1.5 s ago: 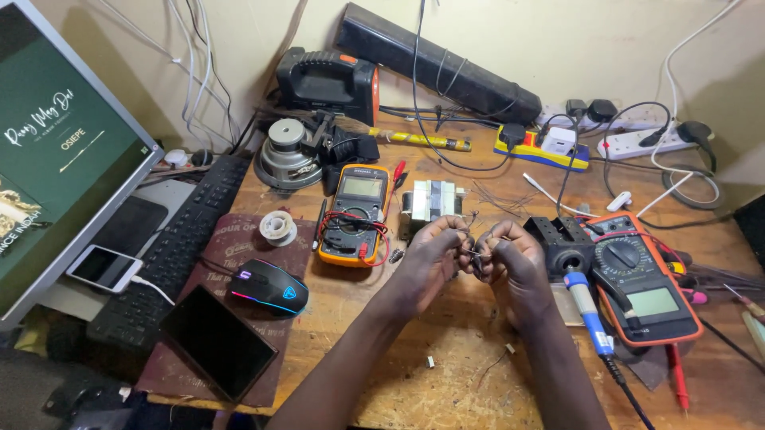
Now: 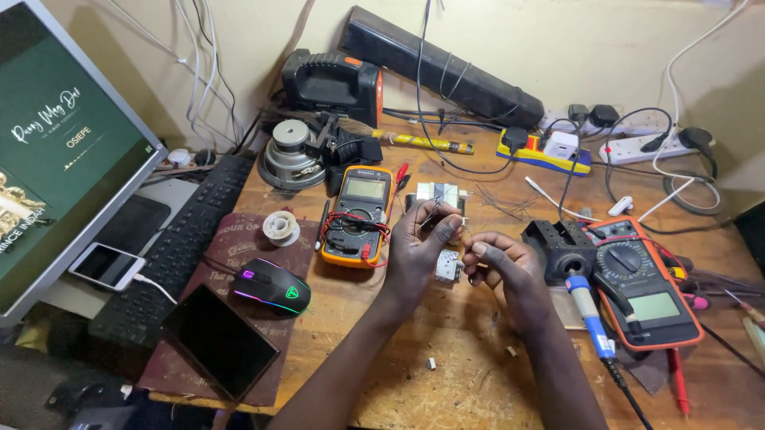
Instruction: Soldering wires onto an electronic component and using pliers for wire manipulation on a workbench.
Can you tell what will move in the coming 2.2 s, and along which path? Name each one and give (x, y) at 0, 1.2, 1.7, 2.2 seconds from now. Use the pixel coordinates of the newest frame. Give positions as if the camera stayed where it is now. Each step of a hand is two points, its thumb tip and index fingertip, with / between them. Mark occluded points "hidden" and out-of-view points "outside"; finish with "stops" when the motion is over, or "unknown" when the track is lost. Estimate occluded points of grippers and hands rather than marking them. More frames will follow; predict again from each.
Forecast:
left hand: (456, 215)/(454, 210) (444, 214)/(443, 217) (446, 218)/(447, 222) (453, 225)/(452, 229)
right hand: (479, 246)/(465, 242) (445, 282)/(445, 287) (470, 258)/(455, 257) (465, 261)/(455, 267)

